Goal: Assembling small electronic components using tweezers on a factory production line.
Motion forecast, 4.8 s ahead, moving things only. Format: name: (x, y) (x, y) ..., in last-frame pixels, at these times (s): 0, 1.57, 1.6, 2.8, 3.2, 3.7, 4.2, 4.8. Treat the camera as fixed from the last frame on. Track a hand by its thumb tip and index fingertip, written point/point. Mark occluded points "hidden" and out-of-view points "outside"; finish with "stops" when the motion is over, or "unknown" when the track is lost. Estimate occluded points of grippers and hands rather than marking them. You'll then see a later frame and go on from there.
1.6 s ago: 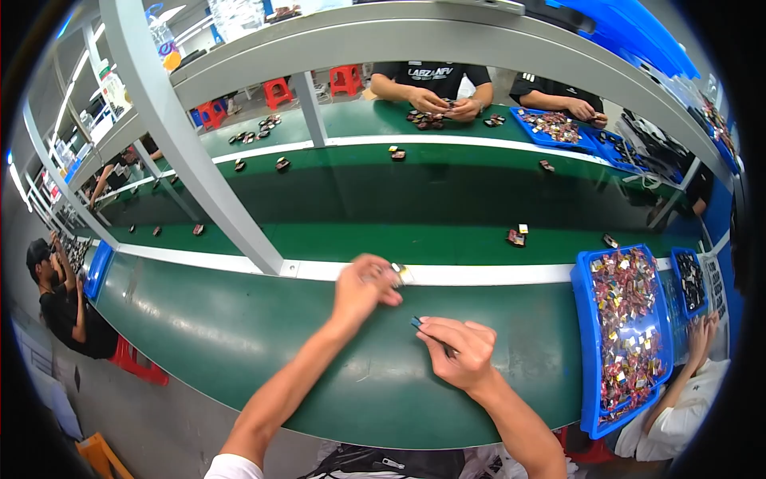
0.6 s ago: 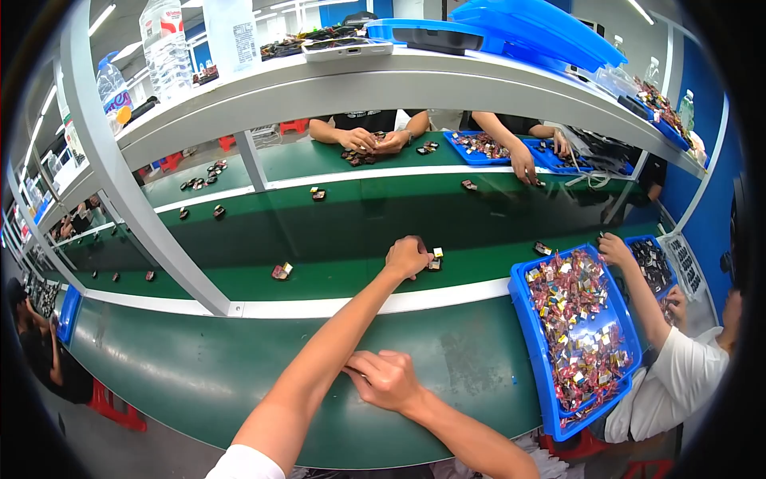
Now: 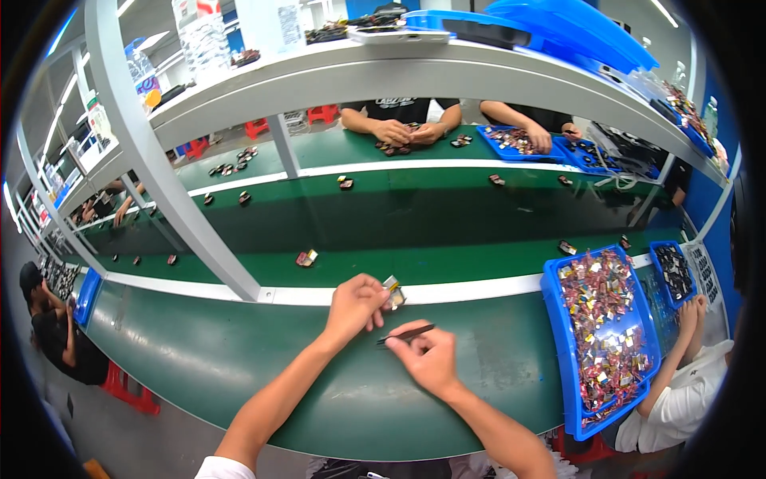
small black electronic module with battery: (393, 296) (350, 331) (350, 332) (343, 332) (341, 333) (339, 330) stops
left hand: (384, 292)/(381, 295) (371, 342)/(368, 335) (371, 342)/(368, 335) (368, 340)/(365, 334) (368, 342)/(365, 335) (365, 336)/(369, 336) stops

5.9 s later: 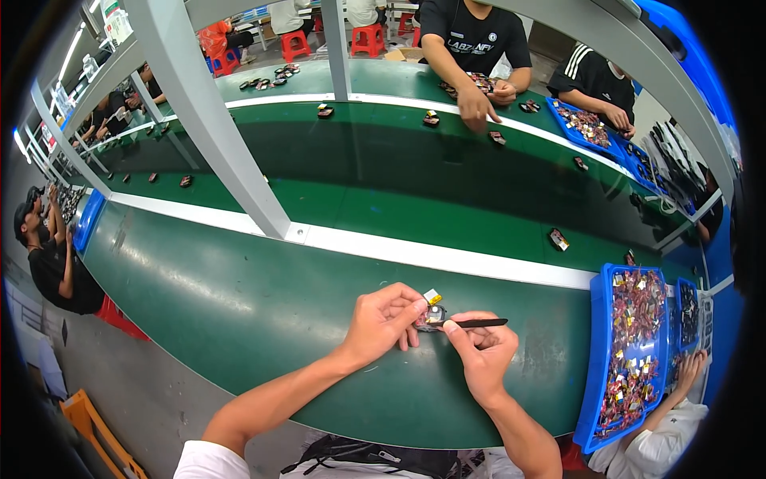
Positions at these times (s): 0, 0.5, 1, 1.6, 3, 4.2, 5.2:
black tweezers: (474, 323) (473, 321) (473, 320) (471, 320) (455, 339) (439, 346) (437, 346)
right hand: (450, 324)/(454, 317) (452, 323)/(454, 315) (451, 323)/(453, 314) (449, 322)/(452, 314) (435, 335)/(442, 328) (434, 348)/(425, 343) (434, 344)/(427, 341)

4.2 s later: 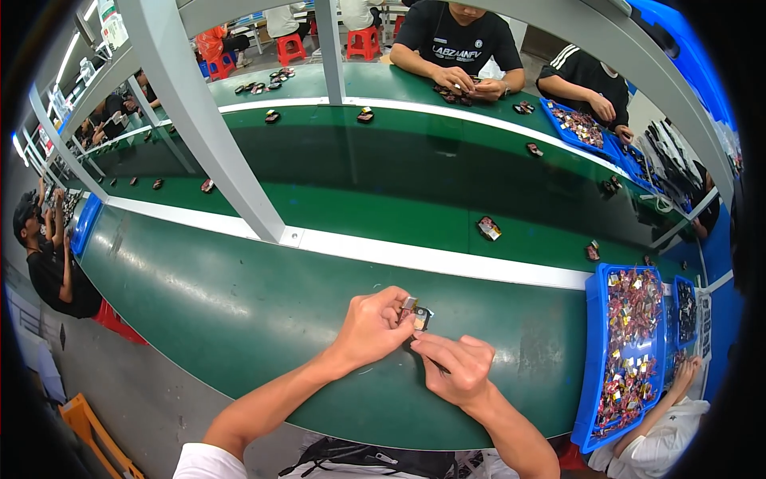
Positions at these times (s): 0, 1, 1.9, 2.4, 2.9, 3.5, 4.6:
black tweezers: (433, 347) (431, 347) (443, 336) (447, 323) (442, 324) (467, 312) (465, 317)
small black electronic module with battery: (418, 319) (425, 322) (431, 313) (371, 198) stops
small black electronic module with battery: (488, 228) (488, 228) (488, 228) (488, 228) (459, 237) (428, 327) (423, 313)
left hand: (412, 314)/(406, 304) (414, 311)/(409, 307) (407, 293)/(401, 286) (361, 173)/(345, 166) (429, 208)/(420, 209) (410, 302)/(408, 301) (413, 307)/(412, 302)
right hand: (428, 349)/(420, 344) (429, 345)/(421, 342) (432, 330)/(433, 330) (436, 321)/(441, 318) (432, 323)/(437, 321) (445, 316)/(451, 309) (442, 324)/(447, 317)

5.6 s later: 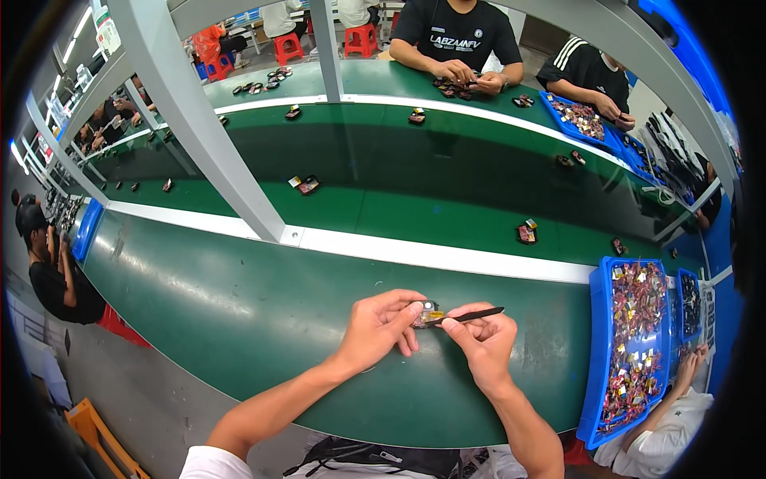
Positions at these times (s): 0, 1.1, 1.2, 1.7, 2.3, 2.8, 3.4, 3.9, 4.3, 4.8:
black tweezers: (470, 316) (469, 330) (469, 329) (470, 329) (461, 336) (444, 348) (441, 327) (442, 327) (442, 324) (469, 308)
small black electronic module with battery: (427, 315) (426, 314) (426, 314) (427, 315) (423, 316) (422, 316) (388, 233) (337, 192) stops
small black electronic module with battery: (527, 232) (527, 232) (527, 232) (527, 232) (527, 232) (527, 232) (527, 232) (527, 232) (464, 232) (416, 326)
left hand: (418, 306)/(425, 301) (415, 304)/(425, 298) (416, 304)/(425, 298) (414, 303)/(425, 301) (410, 304)/(423, 301) (422, 317)/(427, 305) (383, 230)/(381, 227) (442, 206)/(431, 206) (436, 214)/(426, 215) (412, 299)/(409, 298)
right hand: (447, 321)/(452, 313) (442, 328)/(447, 325) (442, 327)/(448, 324) (442, 329)/(448, 325) (436, 332)/(442, 326) (434, 342)/(431, 342) (434, 326)/(438, 325) (432, 325)/(436, 321) (430, 324)/(436, 319) (451, 312)/(456, 305)

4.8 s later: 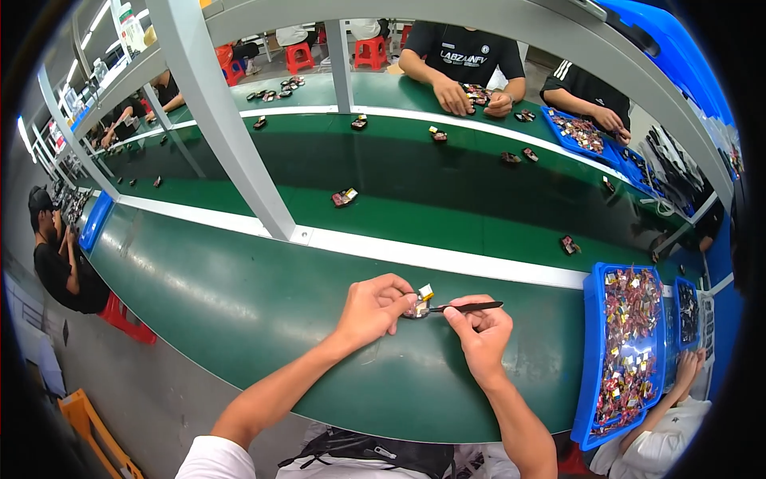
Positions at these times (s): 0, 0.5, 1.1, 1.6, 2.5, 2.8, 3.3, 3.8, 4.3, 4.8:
black tweezers: (468, 308) (465, 313) (466, 310) (466, 311) (467, 322) (466, 325) (461, 326) (454, 335) (448, 340) (441, 324)
small black electronic module with battery: (418, 305) (410, 298) (418, 298) (414, 297) (420, 298) (417, 298) (414, 295) (416, 299) (414, 303) (400, 217)
left hand: (415, 298)/(412, 297) (418, 304)/(419, 297) (419, 307)/(421, 297) (415, 303)/(421, 293) (418, 303)/(427, 297) (415, 302)/(424, 295) (412, 302)/(421, 294) (419, 310)/(424, 299) (419, 313)/(421, 303) (392, 218)/(390, 217)
right hand: (450, 310)/(455, 304) (446, 315)/(451, 309) (448, 315)/(452, 307) (449, 316)/(451, 310) (444, 320)/(449, 315) (442, 321)/(447, 319) (439, 324)/(443, 318) (434, 329)/(437, 327) (430, 332)/(432, 331) (431, 322)/(435, 318)

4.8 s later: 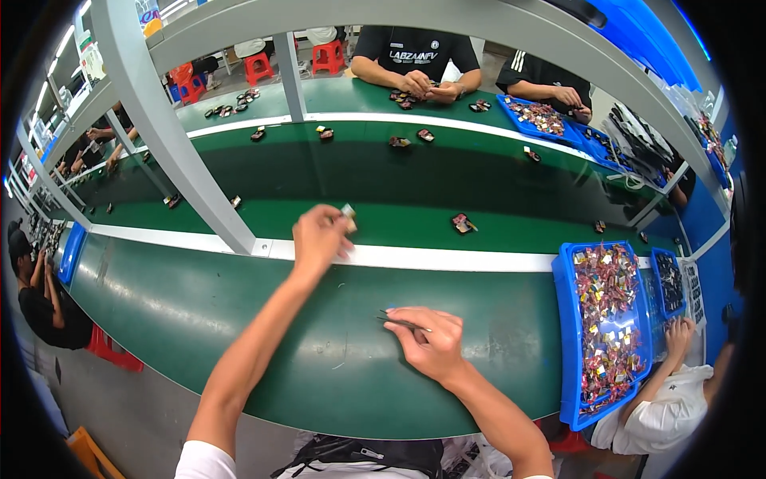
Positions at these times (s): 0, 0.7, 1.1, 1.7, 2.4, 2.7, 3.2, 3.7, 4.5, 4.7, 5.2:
black tweezers: (403, 322) (391, 323) (398, 321) (426, 303) (423, 311) (427, 306) (428, 306) (428, 305) (432, 311) (436, 314) (432, 319)
small black electronic module with battery: (345, 222) (303, 206) stops
small black electronic module with battery: (462, 223) (446, 223) (441, 236) (373, 305) (374, 306) (378, 305) (380, 305) (381, 304) (379, 301) stops
left hand: (345, 222)/(344, 222) (444, 208)/(439, 207) (428, 219)/(419, 220) (372, 297)/(370, 295) (378, 306)/(375, 299) (379, 310)/(377, 299) (379, 311)/(376, 299) (380, 313)/(378, 297) (375, 304)/(380, 293) stops
right hand: (393, 321)/(396, 317) (387, 322)/(390, 320) (387, 323)/(391, 318) (407, 309)/(412, 301) (403, 318)/(409, 310) (407, 313)/(411, 306) (408, 314)/(411, 307) (408, 315)/(411, 306) (407, 317)/(414, 310) stops

